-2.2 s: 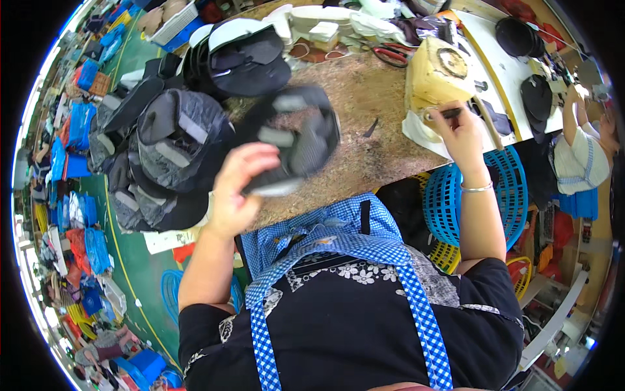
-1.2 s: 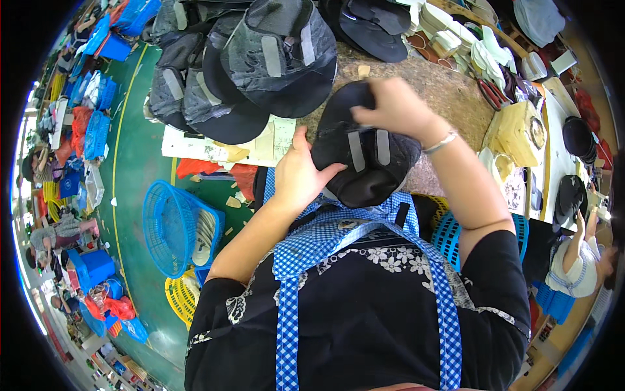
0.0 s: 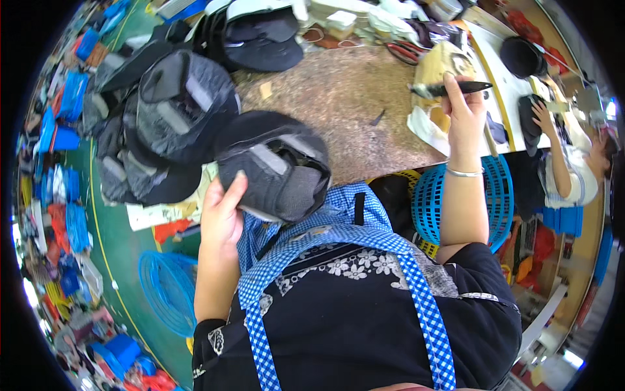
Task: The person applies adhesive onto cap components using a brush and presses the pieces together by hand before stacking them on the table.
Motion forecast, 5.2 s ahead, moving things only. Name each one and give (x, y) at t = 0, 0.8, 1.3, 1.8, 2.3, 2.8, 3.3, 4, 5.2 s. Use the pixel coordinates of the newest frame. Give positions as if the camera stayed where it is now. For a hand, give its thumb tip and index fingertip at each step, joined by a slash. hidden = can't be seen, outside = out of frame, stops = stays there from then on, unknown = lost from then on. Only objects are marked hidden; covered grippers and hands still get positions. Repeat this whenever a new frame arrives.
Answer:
black-handled glue brush: (453, 89) (333, 157) (339, 133) (456, 113) (404, 121) (365, 166) (379, 176) (345, 131) (356, 163)
black fabric cap piece with grey strips and white panel: (273, 166) (280, 127) (283, 126) (285, 108) (295, 156) (288, 152) (281, 144) (299, 143) (299, 147)
left hand: (245, 177)/(244, 156) (272, 135)/(288, 129) (273, 125)/(291, 121) (280, 163)/(276, 143) (310, 150)/(319, 135) (294, 136)/(303, 119) (280, 138)/(288, 118) (310, 170)/(324, 161) (319, 164)/(318, 172)
right hand: (448, 77)/(449, 82) (333, 161)/(333, 146) (331, 138)/(332, 137) (447, 111)/(453, 114) (403, 123)/(401, 118) (354, 173)/(361, 164) (365, 173)/(374, 163) (334, 161)/(337, 145) (349, 178)/(352, 165)

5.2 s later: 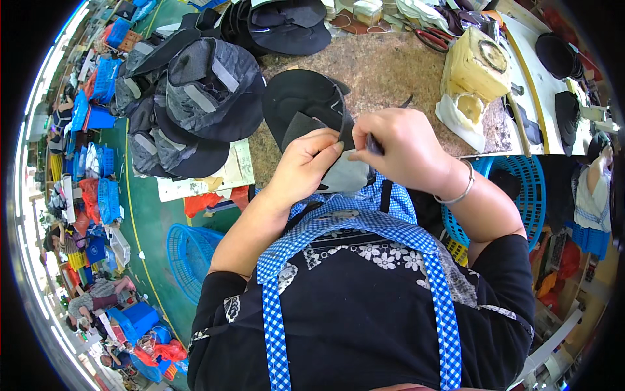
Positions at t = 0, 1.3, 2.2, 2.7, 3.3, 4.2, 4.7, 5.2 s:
black-handled glue brush: (372, 145) (396, 95) (443, 130) (511, 107) (393, 115) (503, 137) (472, 108) (381, 96)
black fabric cap piece with grey strips and white panel: (317, 127) (310, 131) (303, 128) (310, 113) (326, 120) (366, 12) stops
black fabric cap piece with grey strips and white panel: (290, 24) (290, 24) (290, 24) (290, 24) (290, 24) (295, 22) (331, 64) (345, 140)
left hand: (337, 144)/(337, 153) (326, 177)/(336, 151) (330, 137)/(328, 110) (307, 140)/(320, 124) (292, 99)/(334, 91) outside (306, 117)/(308, 97) (308, 148)/(281, 126)
right hand: (365, 159)/(368, 146) (366, 118)/(390, 104) (439, 122)/(430, 123) (503, 91)/(499, 100) (360, 157)/(370, 132) (516, 131)/(507, 128) (463, 106)/(472, 103) (387, 84)/(392, 88)

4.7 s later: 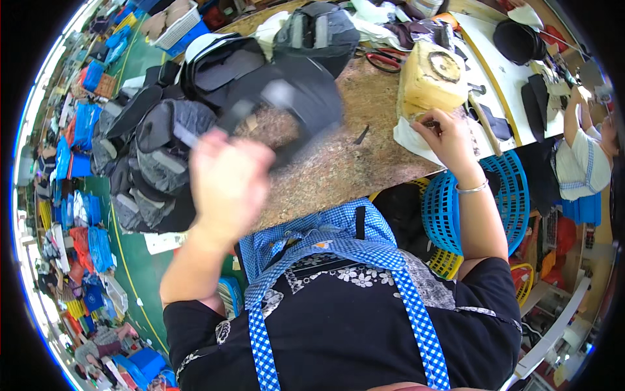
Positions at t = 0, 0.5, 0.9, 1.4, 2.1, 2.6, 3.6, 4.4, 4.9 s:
black-handled glue brush: (432, 124) (335, 135) (284, 147) (339, 172) (445, 106) (456, 114) (365, 199) (445, 120) (363, 156)
black fabric cap piece with grey strips and white panel: (281, 112) (309, 182) (312, 190) (312, 181) (299, 200) (273, 168) (288, 160) (268, 153) (287, 183)
left hand: (264, 172)/(261, 155) (275, 195)/(248, 176) (293, 197)/(261, 174) (292, 195)/(267, 183) (267, 197)/(272, 185) (257, 193)/(264, 174) (274, 165)/(302, 156) (292, 190)/(292, 177) (293, 172)/(308, 161)
right hand: (422, 125)/(431, 120) (339, 123)/(345, 125) (278, 160)/(297, 144) (334, 171)/(347, 168) (451, 99)/(442, 102) (445, 108)/(450, 108) (355, 202)/(354, 200) (436, 121)/(441, 117) (361, 170)/(360, 161)

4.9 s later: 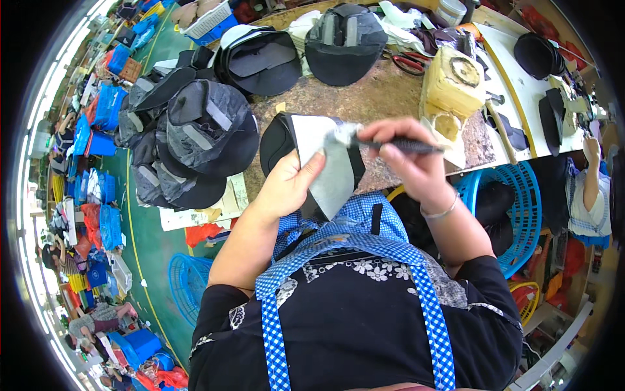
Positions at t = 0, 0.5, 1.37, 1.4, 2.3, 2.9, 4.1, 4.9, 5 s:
black-handled glue brush: (389, 143) (394, 157) (394, 166) (393, 174) (418, 135) (390, 140) (475, 127) (492, 130) (480, 128)
black fabric cap piece with grey strips and white panel: (314, 164) (310, 162) (318, 160) (318, 161) (324, 152) (314, 156) (372, 64) stops
black fabric cap piece with grey strips and white panel: (262, 62) (262, 62) (262, 62) (262, 62) (262, 62) (262, 62) (262, 62) (259, 65) (258, 50)
left hand: (321, 155)/(335, 148) (301, 137)/(319, 130) (303, 123)/(317, 124) (303, 123)/(317, 123) (295, 147)/(314, 129) (277, 139)/(297, 117) (302, 36)/(303, 48) (236, 49)/(224, 52) (236, 77)/(223, 80)
right hand: (386, 156)/(385, 147) (392, 152)/(390, 150) (390, 166)/(387, 167) (388, 172)/(386, 172) (420, 141)/(416, 131) (359, 149)/(363, 139) (493, 124)/(482, 118) (491, 126)/(490, 126) (478, 123)/(480, 123)

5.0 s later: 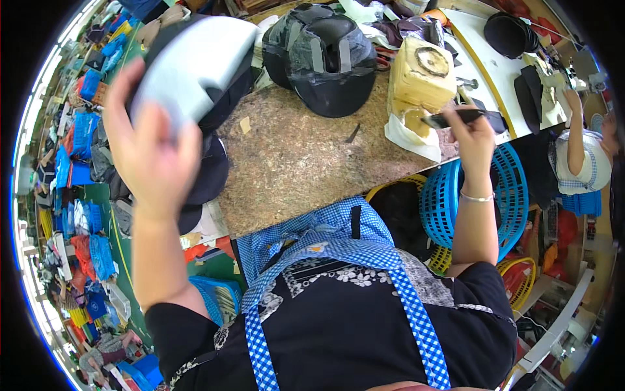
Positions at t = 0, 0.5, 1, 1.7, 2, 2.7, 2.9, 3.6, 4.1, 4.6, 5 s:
black-handled glue brush: (451, 117) (463, 113) (266, 182) (334, 168) (316, 217) (423, 118) (465, 110) (349, 172) (453, 116) (458, 111) (379, 140)
black fabric cap piece with grey strips and white panel: (200, 78) (299, 186) (304, 195) (303, 192) (308, 185) (254, 172) (269, 170) (281, 163) (319, 128) (298, 172) (303, 160)
left hand: (180, 115)/(168, 121) (266, 240)/(252, 246) (291, 221)/(250, 199) (288, 219)/(253, 196) (291, 218)/(258, 199) (244, 197)/(235, 172) (251, 194)/(267, 179) (266, 177)/(289, 165) (318, 197)/(315, 165) (303, 197)/(300, 178) (310, 185)/(316, 168)
right hand: (448, 112)/(451, 112) (457, 101)/(460, 108) (269, 191)/(271, 180) (321, 193)/(326, 185) (313, 218)/(319, 210) (416, 121)/(419, 115) (454, 107)/(458, 109) (334, 196)/(336, 191) (444, 119)/(446, 111) (449, 109)/(456, 114) (383, 154)/(383, 140)

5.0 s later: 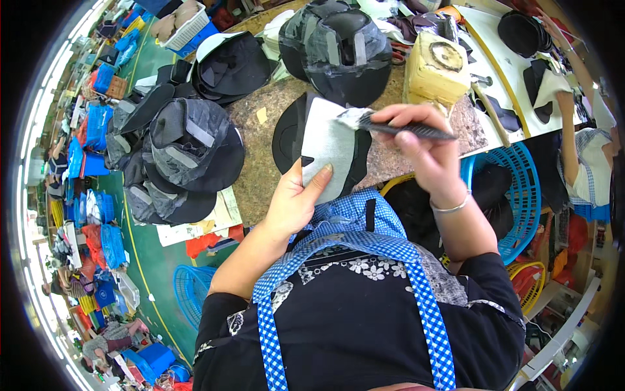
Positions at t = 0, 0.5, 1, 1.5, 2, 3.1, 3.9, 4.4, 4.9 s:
black-handled glue brush: (398, 127) (363, 204) (390, 128) (464, 109) (450, 112) (373, 160) (453, 145) (434, 114) (395, 114)
black fabric cap piece with grey strips and white panel: (322, 147) (299, 149) (297, 155) (296, 160) (297, 145) (294, 145) (279, 69) stops
black fabric cap piece with grey strips and white panel: (232, 65) (232, 65) (232, 65) (232, 65) (232, 65) (232, 65) (236, 61) (289, 121) (314, 171)
left hand: (329, 170)/(335, 154) (293, 154)/(306, 136) (284, 157)/(296, 138) (335, 198)/(300, 144) (300, 177)/(304, 162) (242, 129)/(268, 110) (226, 40)/(218, 41) (272, 179)/(282, 158) (288, 191)/(258, 177)
right hand: (402, 141)/(402, 127) (357, 202)/(365, 191) (392, 138)/(392, 136) (459, 108)/(459, 105) (445, 109)/(449, 107) (376, 157)/(378, 157) (468, 133)/(466, 134) (428, 114)/(434, 107) (392, 110)/(393, 112)

